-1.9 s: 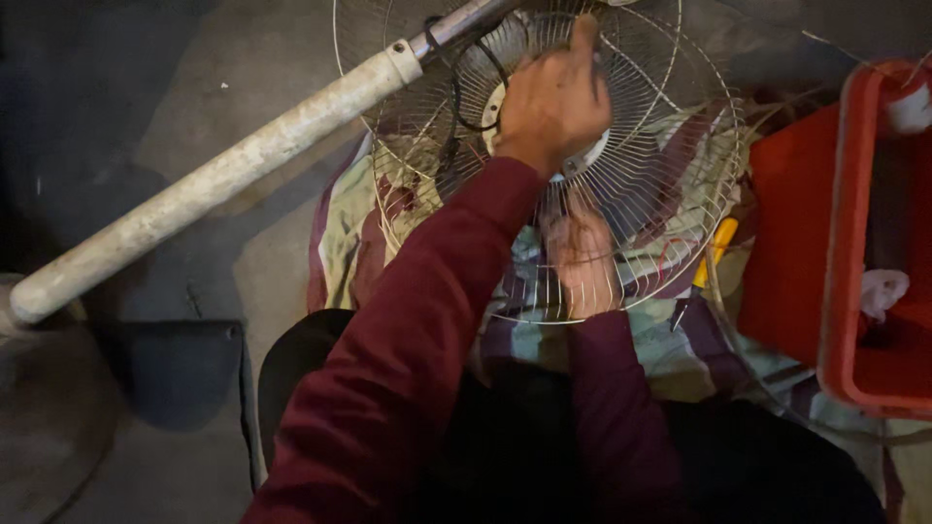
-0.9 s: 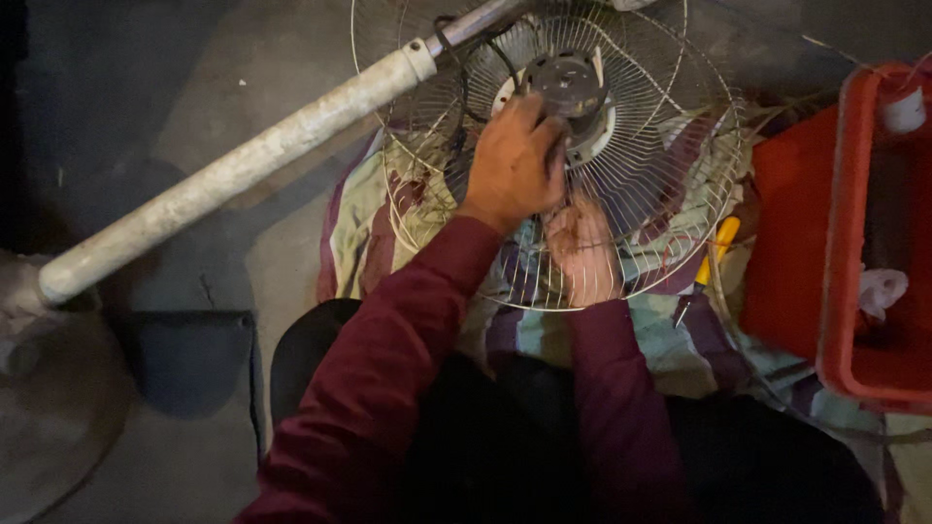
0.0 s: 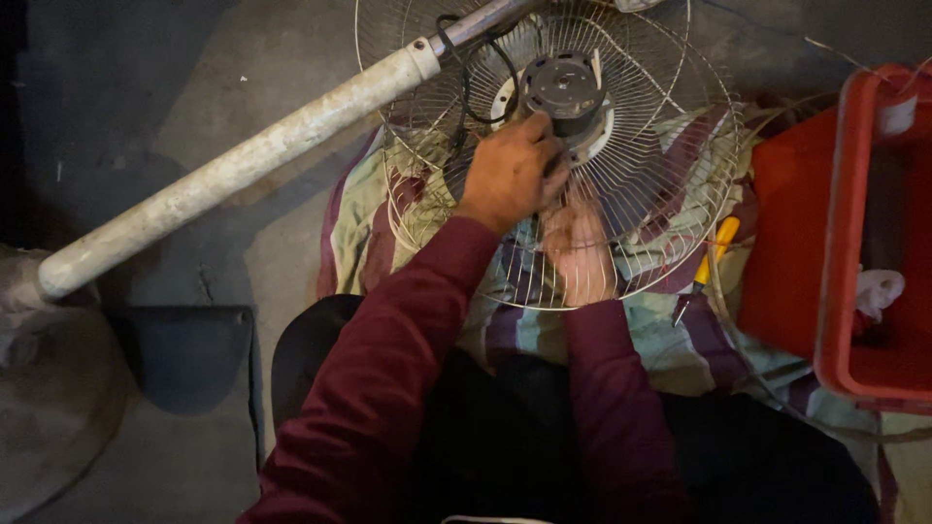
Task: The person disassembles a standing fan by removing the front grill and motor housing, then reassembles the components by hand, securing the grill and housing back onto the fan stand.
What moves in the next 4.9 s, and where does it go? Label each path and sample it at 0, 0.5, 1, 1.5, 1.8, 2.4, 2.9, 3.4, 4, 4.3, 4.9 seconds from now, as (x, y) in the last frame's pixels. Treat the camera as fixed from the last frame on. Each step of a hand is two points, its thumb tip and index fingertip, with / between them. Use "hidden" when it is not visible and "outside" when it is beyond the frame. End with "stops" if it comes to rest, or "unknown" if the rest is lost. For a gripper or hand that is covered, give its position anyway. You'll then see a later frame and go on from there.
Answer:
left hand: (563, 169)/(555, 150) (566, 165)/(557, 153) (562, 166)/(555, 153) (563, 162)/(555, 151) (564, 162)/(556, 151) (562, 185)/(546, 167) (569, 188)/(567, 160) (570, 190)/(561, 153) (564, 192)/(561, 160) (563, 191)/(559, 167) (566, 199)/(559, 172)
right hand: (573, 191)/(569, 182) (577, 192)/(572, 183) (580, 183)/(573, 191) (579, 197)/(571, 190) (577, 197)/(569, 190) (580, 186)/(576, 197) (580, 194)/(577, 195) (583, 195)/(570, 185) (587, 180)/(572, 166) (588, 171)/(574, 155) (594, 172)/(577, 159)

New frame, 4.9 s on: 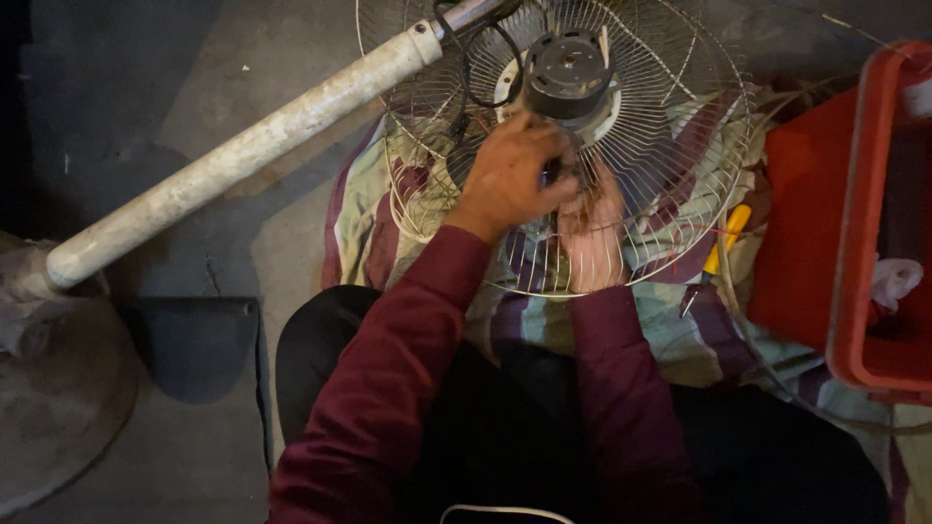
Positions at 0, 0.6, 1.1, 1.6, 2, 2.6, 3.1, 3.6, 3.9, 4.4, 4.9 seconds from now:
black-handled screwdriver: (550, 170) (542, 171) (545, 170) (547, 168) (549, 147) hidden hidden hidden hidden (570, 146) (569, 140)
left hand: (569, 187)/(562, 159) (560, 181)/(556, 158) (560, 183)/(552, 159) (562, 179)/(556, 156) (565, 143)/(555, 121) (578, 143)/(577, 121) (573, 145)/(575, 127) (577, 151)/(582, 136) (576, 145)/(578, 123) (583, 147)/(577, 129) (577, 142)/(574, 128)
right hand: (600, 158)/(582, 145) (588, 176)/(576, 167) (583, 183)/(581, 177) (579, 180)/(573, 154) (588, 174)/(587, 165) (596, 168)/(587, 158) (600, 169)/(585, 158) (598, 167)/(585, 159) (598, 165)/(589, 158) (594, 168)/(582, 159) (596, 173)/(586, 167)

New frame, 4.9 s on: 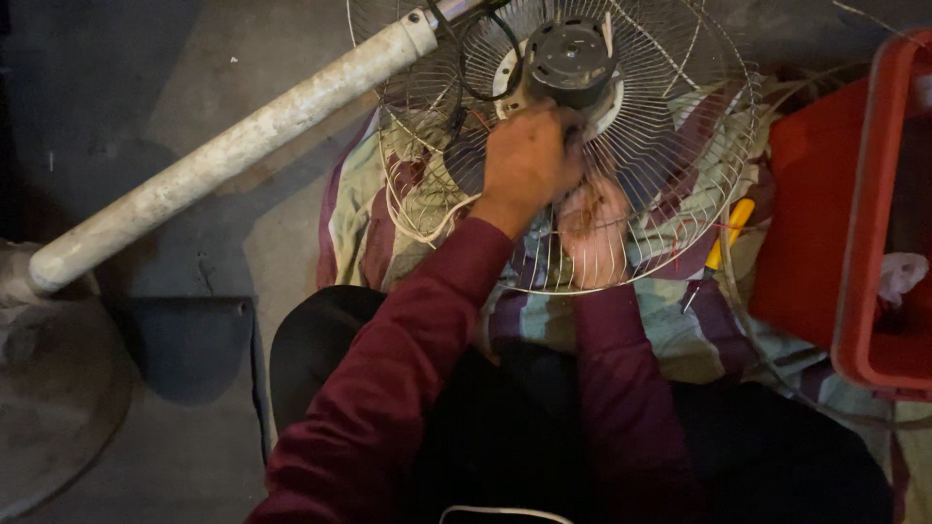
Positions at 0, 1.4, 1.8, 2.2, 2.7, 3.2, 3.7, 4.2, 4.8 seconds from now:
wire fan grill with motor: (566, 90) (563, 108) (567, 139) (568, 137) (568, 139) (570, 134) stops
black-handled screwdriver: (569, 137) (559, 138) (561, 171) (552, 165) hidden hidden hidden hidden hidden
left hand: (578, 139)/(575, 124) (578, 145)/(577, 133) (578, 181)/(577, 158) (579, 176)/(575, 162) (576, 180)/(575, 164) (581, 177)/(574, 167) (587, 172)/(574, 158) (585, 175)/(577, 164) (583, 170)/(575, 157)
right hand: (595, 170)/(586, 164) (679, 279)/(683, 271) (646, 258)/(658, 248) (698, 265)/(701, 259) (607, 175)/(613, 156) (587, 176)/(587, 161) stops

